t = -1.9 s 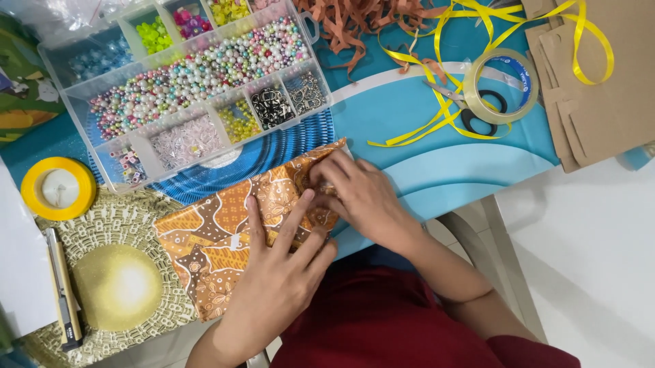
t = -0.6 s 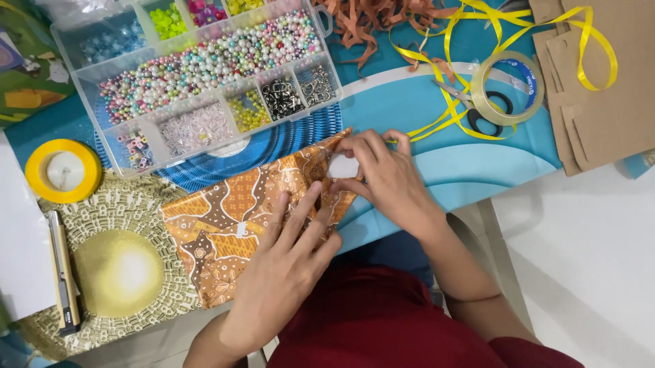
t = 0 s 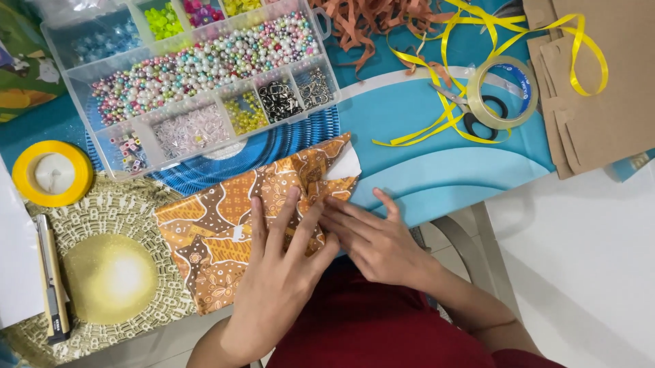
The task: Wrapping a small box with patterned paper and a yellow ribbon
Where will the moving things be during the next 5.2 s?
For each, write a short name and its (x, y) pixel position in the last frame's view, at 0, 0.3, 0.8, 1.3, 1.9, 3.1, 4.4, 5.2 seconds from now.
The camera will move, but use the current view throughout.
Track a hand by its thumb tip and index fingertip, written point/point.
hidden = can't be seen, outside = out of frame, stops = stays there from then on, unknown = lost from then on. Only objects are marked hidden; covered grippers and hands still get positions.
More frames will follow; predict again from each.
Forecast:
left hand: (318, 241)/(325, 237) (322, 250)/(326, 238) (326, 248)/(323, 245) (322, 245)/(323, 249) (327, 247)/(326, 249) (324, 242)/(325, 245) (328, 247)/(331, 216) (343, 239)/(324, 222)
right hand: (342, 238)/(320, 217) (310, 298)/(307, 205) (329, 278)/(324, 185) (317, 184)/(313, 169) (303, 166)/(293, 150) (325, 159)/(329, 152) (328, 216)/(338, 220) (331, 231)/(325, 197)

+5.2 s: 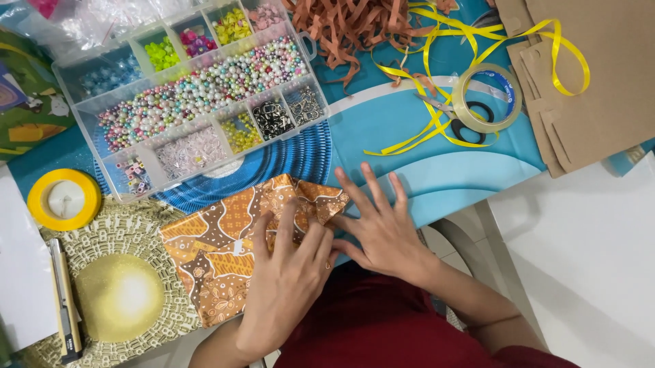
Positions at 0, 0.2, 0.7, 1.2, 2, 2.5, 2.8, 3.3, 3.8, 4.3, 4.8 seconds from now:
box wrapped in orange patterned paper: (244, 247) (243, 248) (244, 248) (243, 248) (242, 248) (249, 247) (257, 228) (334, 276) (327, 205) (313, 206) (304, 205)
left hand: (338, 247)/(318, 231) (333, 248)/(318, 232) (335, 247)/(321, 215) (335, 242)/(317, 233) (331, 251)/(316, 230) (303, 295)/(236, 210) (294, 277)/(199, 214) (318, 334)/(299, 220) (267, 251)/(282, 231) (329, 314)/(314, 290) (302, 267)/(308, 243)
right hand: (327, 239)/(319, 207) (329, 221)/(333, 208) (352, 223)/(345, 196) (317, 224)/(296, 187) (338, 237)/(339, 190) (376, 211)/(363, 193) (371, 227)/(384, 168) (401, 248)/(417, 220) (370, 268)/(366, 268) (347, 275)/(340, 269) (331, 292)/(329, 292)

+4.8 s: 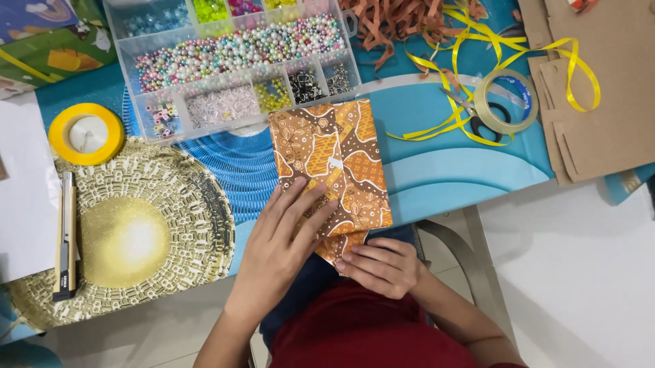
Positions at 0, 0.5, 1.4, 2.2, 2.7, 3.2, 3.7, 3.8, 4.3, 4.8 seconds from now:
box wrapped in orange patterned paper: (331, 172) (330, 173) (328, 172) (329, 168) (330, 168) (298, 183) (285, 174) (286, 174) (257, 177) (261, 176)
left hand: (322, 230)/(335, 203) (317, 231)/(336, 205) (315, 233)/(335, 204) (320, 230)/(335, 203) (332, 231)/(338, 204) (356, 243)/(343, 226) (376, 228)/(325, 170) (380, 223)/(322, 168) (334, 194)/(297, 166) (402, 255)/(375, 212)
right hand: (343, 265)/(341, 263) (348, 260)/(342, 258) (336, 258)/(373, 232) (348, 233)/(344, 212) (346, 235)/(345, 218) (364, 209)/(365, 177) (381, 194)/(382, 168) (387, 203)/(390, 170) (340, 248)/(328, 213) (491, 117)/(503, 115)

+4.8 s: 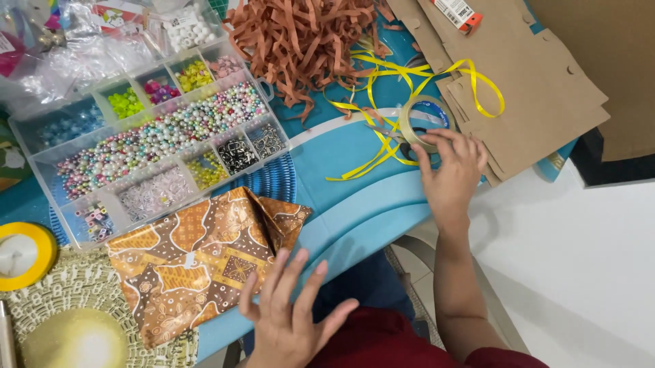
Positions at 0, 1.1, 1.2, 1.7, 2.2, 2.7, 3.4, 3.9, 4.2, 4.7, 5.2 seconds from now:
clear tape roll: (426, 124) (367, 289) (366, 289) (364, 297) (363, 310) (351, 308) (345, 304) (343, 305) (346, 308) (340, 298) (343, 262)
black-handled scissors: (405, 141) (405, 141) (405, 141) (405, 141) (405, 141) (413, 143) (442, 114) (414, 267) (403, 269) (409, 158) (400, 140)
left hand: (359, 298)/(321, 266) (403, 320)/(362, 237) (404, 323)/(360, 241) (395, 332)/(360, 235) (386, 346)/(375, 248) (380, 344)/(361, 243) (373, 341)/(353, 240) (373, 342)/(353, 243) (376, 344)/(356, 245) (376, 333)/(324, 225) (386, 302)/(305, 215)
right hand: (413, 143)/(423, 139) (359, 255)/(354, 241) (355, 253)/(354, 242) (386, 250)/(379, 251) (396, 205)/(396, 169) (419, 159)/(417, 134) (447, 123)/(437, 93) (429, 301)/(401, 277) (408, 295)/(390, 280) (405, 181)/(421, 148) (376, 295)/(368, 282)

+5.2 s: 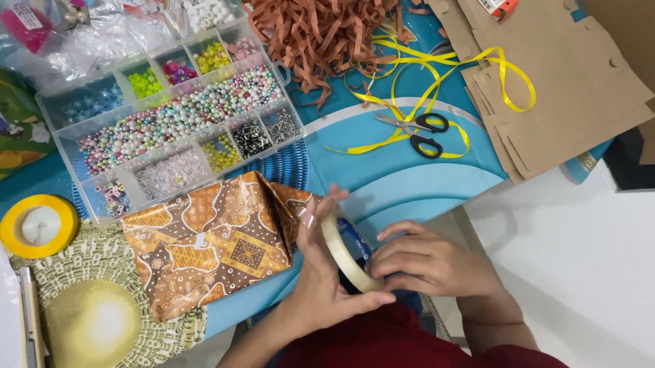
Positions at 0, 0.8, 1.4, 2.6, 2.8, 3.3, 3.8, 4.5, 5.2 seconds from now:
box wrapped in orange patterned paper: (210, 243) (210, 243) (215, 240) (205, 254) stops
clear tape roll: (351, 254) (428, 113) stops
left hand: (391, 297)/(313, 204) (388, 286)/(370, 237) (307, 239)/(255, 223) (264, 263)/(256, 249) (264, 266)/(257, 251) (269, 270)/(258, 258) (274, 279)/(277, 276) stops
right hand: (382, 289)/(374, 276) (361, 250)/(357, 238) (341, 213)/(338, 166) (319, 268)/(316, 266) (306, 281)/(297, 264) (285, 277)/(280, 276) (274, 260)/(273, 248) (297, 253)/(284, 266) (274, 256)/(270, 257)

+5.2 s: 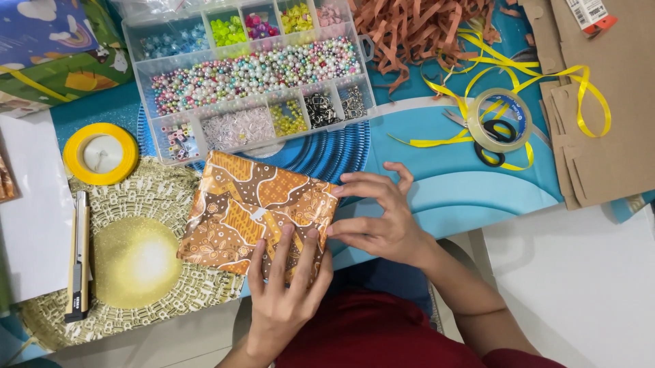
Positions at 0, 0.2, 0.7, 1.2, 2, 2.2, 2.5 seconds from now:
box wrapped in orange patterned paper: (261, 217) (262, 216) (263, 215) (266, 219) (317, 202) (318, 201) (318, 195)
left hand: (325, 253)/(326, 252) (324, 253)/(326, 249) (324, 252)/(327, 246) (256, 278)/(194, 246) (284, 262)/(231, 201) (295, 256)/(249, 205) (345, 298)/(307, 200)
right hand: (328, 231)/(325, 231) (325, 231)/(323, 227) (317, 226)/(325, 223) (336, 198)/(346, 167) (377, 228)/(379, 228) (382, 211)/(378, 222) (366, 271)/(364, 187)

